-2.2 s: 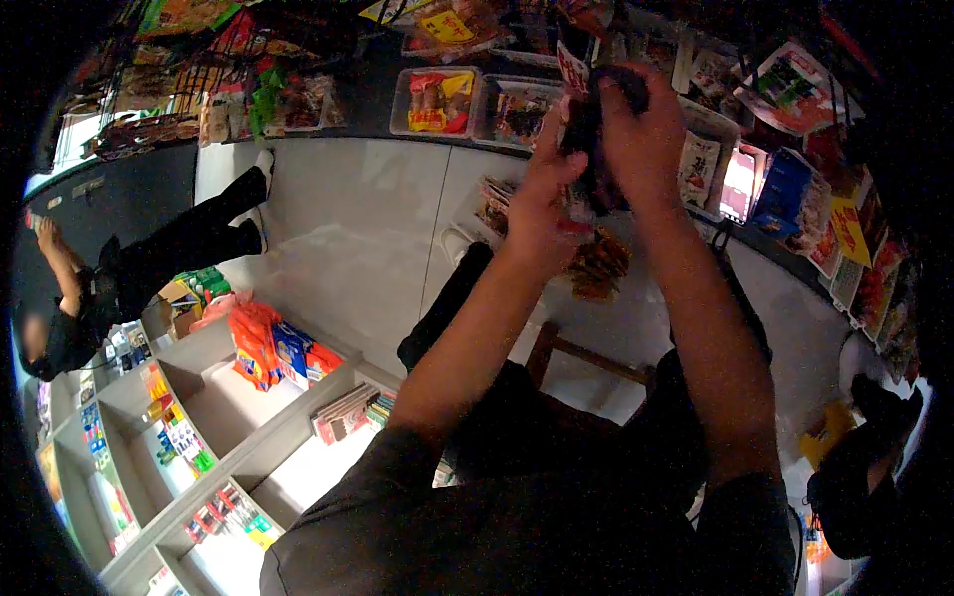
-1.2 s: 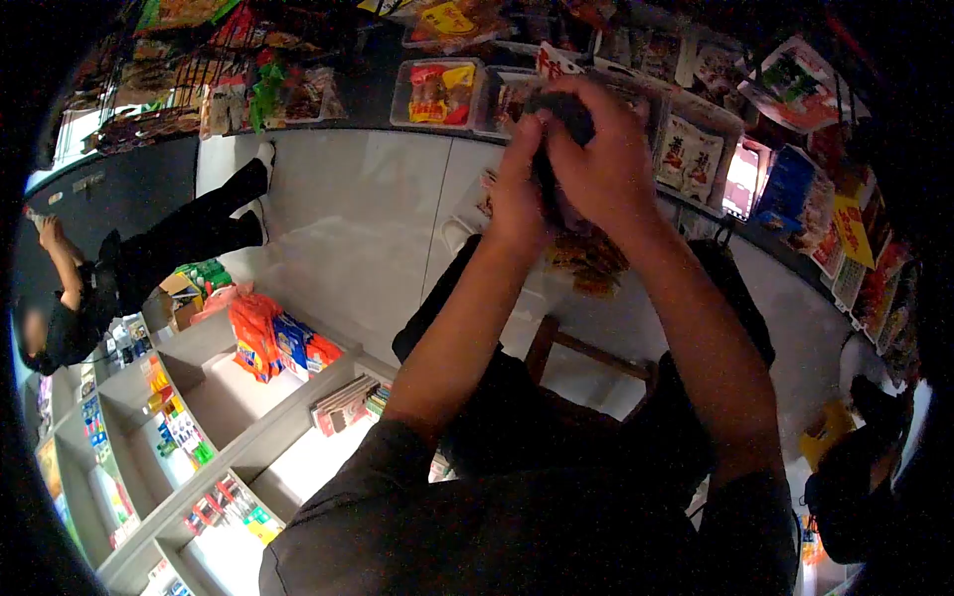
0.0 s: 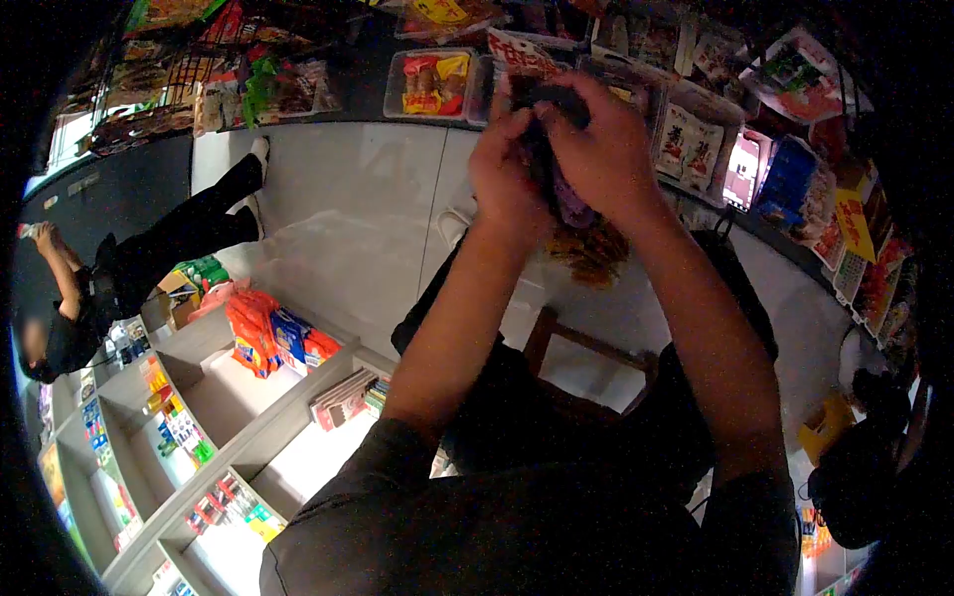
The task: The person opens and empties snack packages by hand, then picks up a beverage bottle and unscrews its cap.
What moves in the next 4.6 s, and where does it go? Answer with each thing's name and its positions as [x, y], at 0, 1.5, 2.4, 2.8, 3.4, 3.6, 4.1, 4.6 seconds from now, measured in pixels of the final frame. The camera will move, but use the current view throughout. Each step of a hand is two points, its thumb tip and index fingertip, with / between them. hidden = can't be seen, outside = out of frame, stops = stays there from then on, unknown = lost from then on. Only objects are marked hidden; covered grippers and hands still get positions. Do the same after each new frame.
dark gray and purple cloth: [552, 149] [555, 155] [542, 156] [570, 147] [558, 160] [555, 158] [638, 129] [582, 117]
clear snack packet with red and white label: [525, 97] [523, 105] [526, 149] [502, 163] [491, 188] [528, 192] [528, 192] hidden
left hand: [522, 114]/[525, 67] [513, 133]/[514, 66] [498, 93]/[513, 69] [451, 77]/[483, 56] [473, 117]/[448, 74] [489, 139]/[450, 92] [508, 165]/[485, 135] [566, 185]/[561, 174]
right hand: [544, 105]/[554, 83] [543, 114]/[557, 91] [534, 108]/[545, 86] [558, 102]/[573, 79] [541, 116]/[554, 89] [541, 115]/[551, 89] [622, 63]/[631, 44] [565, 115]/[577, 97]

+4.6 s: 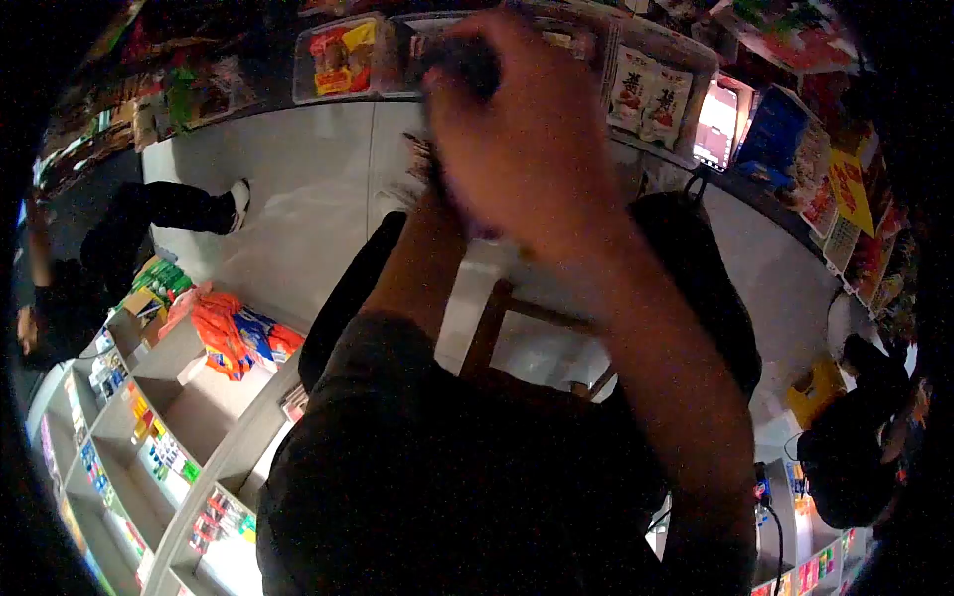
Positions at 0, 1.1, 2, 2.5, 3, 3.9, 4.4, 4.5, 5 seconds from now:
dark gray and purple cloth: [459, 77] [459, 106] [553, 150] [480, 225] [577, 174] [543, 293] [536, 288] [536, 286] [539, 277]
clear snack packet with red and white label: hidden [362, 152] [275, 208] [298, 211] [360, 190] [394, 177] [410, 177] [418, 173] [437, 158]
left hand: [506, 149]/[500, 136] [376, 126]/[375, 119] [343, 80]/[382, 78] [361, 126]/[353, 99] [366, 176]/[372, 163] [382, 191]/[388, 184] [411, 183]/[412, 165] [423, 185]/[422, 168] [449, 186]/[456, 176]
right hand: [429, 81]/[451, 50] [444, 98]/[445, 57] [459, 66]/[485, 57] [401, 165]/[421, 135] [455, 214]/[459, 195] [487, 365]/[487, 353] [466, 354]/[470, 343] [468, 353]/[472, 342] [474, 353]/[474, 345]

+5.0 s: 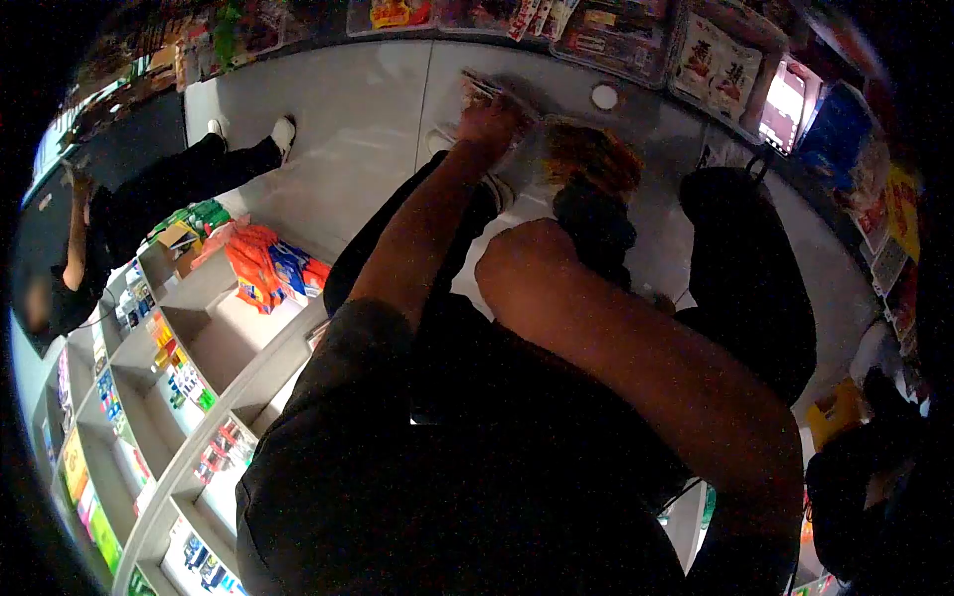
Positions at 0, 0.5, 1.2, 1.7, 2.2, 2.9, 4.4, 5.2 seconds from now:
dark gray and purple cloth: [595, 223] [594, 220] [590, 218] [589, 217] [585, 213] [586, 211] [481, 33] [405, 61]
clear snack packet with red and white label: hidden hidden hidden hidden [511, 117] [511, 126] [434, 48] [371, 16]
left hand: [505, 128]/[513, 119] [509, 140]/[523, 125] [513, 132]/[529, 122] [521, 128]/[513, 123] [501, 120]/[502, 117] [502, 122]/[499, 115] [395, 26]/[452, 2] [315, 7]/outside
right hand: [516, 294]/[516, 286] [512, 288]/[512, 279] [510, 282]/[505, 275] [506, 278]/[502, 276] [505, 279]/[502, 271] [504, 272]/[502, 269] [455, 7]/outside [365, 49]/[362, 12]

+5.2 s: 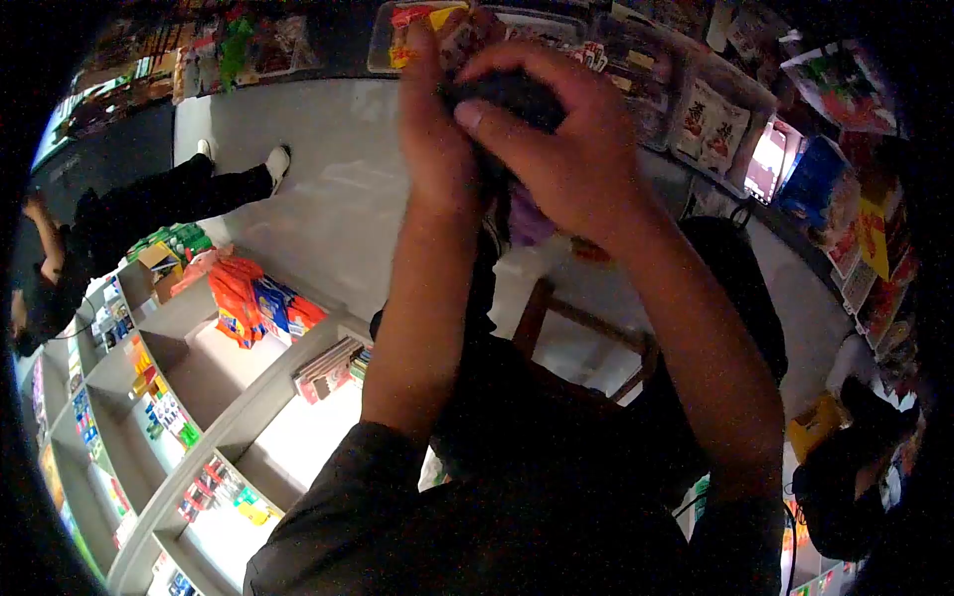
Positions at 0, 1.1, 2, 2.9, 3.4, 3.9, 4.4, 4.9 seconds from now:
dark gray and purple cloth: [510, 127] [531, 96] [545, 95] [573, 82] [498, 136] [528, 116] [545, 88] [492, 165]
clear snack packet with red and white label: [462, 67] [494, 92] [504, 83] [525, 84] [445, 66] [479, 77] [513, 104] [422, 73]
left hand: [416, 43]/[481, 17] [428, 38]/[497, 14] [434, 46]/[482, 15] [431, 21]/outside [369, 25]/outside [447, 22]/[512, 4] [471, 38]/[534, 29] [345, 39]/[404, 10]
right hand: [473, 105]/[474, 66] [516, 74]/[527, 43] [534, 63]/[546, 37] [561, 29]/[572, 13] [473, 126]/[479, 83] [495, 89]/[500, 49] [517, 70]/[526, 34] [472, 158]/[468, 129]

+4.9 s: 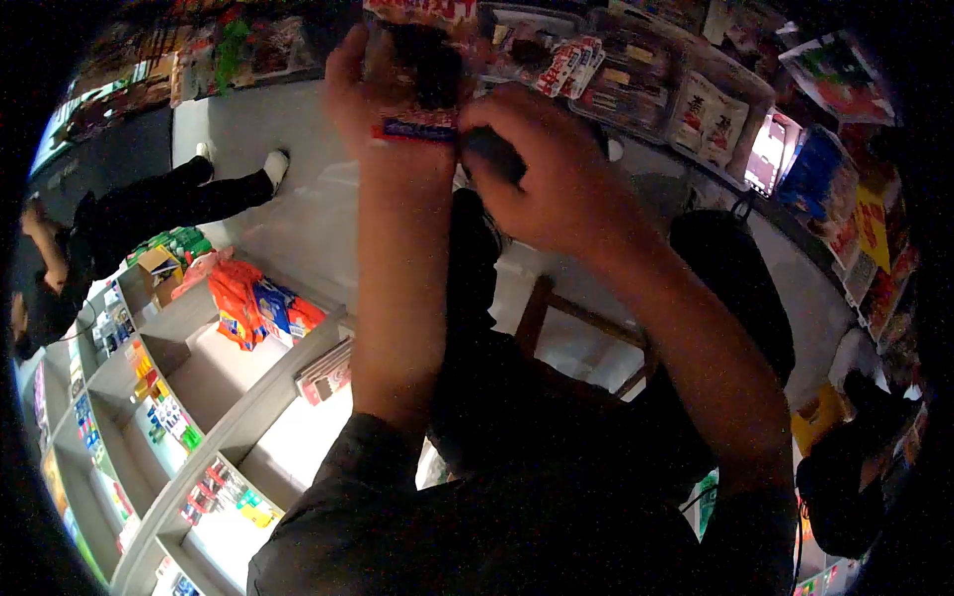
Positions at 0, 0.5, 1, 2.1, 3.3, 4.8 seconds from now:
dark gray and purple cloth: [492, 158] [591, 58] [506, 124] [617, 78] [607, 54] [611, 65]
clear snack packet with red and white label: [420, 67] [563, 110] [438, 62] [554, 70] [582, 129] [601, 90]
left hand: [342, 34]/[402, 5] [543, 59]/[578, 33] [393, 26]/outside [523, 26]/outside [548, 53]/[574, 15] [611, 130]/outside
right hand: [472, 151]/[468, 121] [582, 23]/[600, 3] [475, 112]/[482, 75] outside [602, 20]/outside [603, 35]/[615, 19]

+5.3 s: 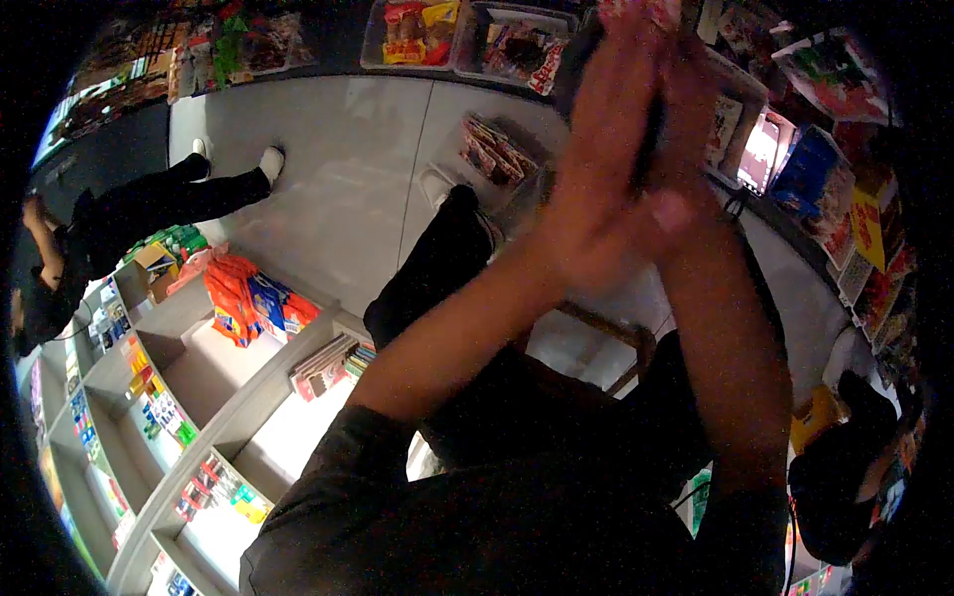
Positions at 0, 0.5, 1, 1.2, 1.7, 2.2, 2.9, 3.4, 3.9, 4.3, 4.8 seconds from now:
dark gray and purple cloth: [644, 119] [594, 88] [677, 140] [601, 166] [649, 85] [670, 65] [594, 48] [616, 87] [617, 50] [597, 63] [568, 306]
clear snack packet with red and white label: [650, 97] [660, 85] [668, 74] [668, 100] [658, 186] [647, 234] [527, 142] [593, 168] [582, 156] [566, 192] [430, 147]
left hand: [710, 208]/outside [588, 28]/outside [727, 190]/[684, 38] [650, 85]/outside [717, 229]/[645, 43] [684, 207]/[622, 86] [489, 70]/[516, 54] [544, 83]/[593, 65] [597, 71]/[583, 2] [581, 34]/[578, 24] [381, 26]/[386, 21]
right hand: [640, 19]/[645, 7] [565, 41]/[562, 27] [654, 5]/outside [590, 33]/[606, 18] outside outside [586, 32]/[601, 5] [625, 10]/outside [614, 32]/[616, 17] [577, 51]/[587, 35] [516, 278]/[513, 261]

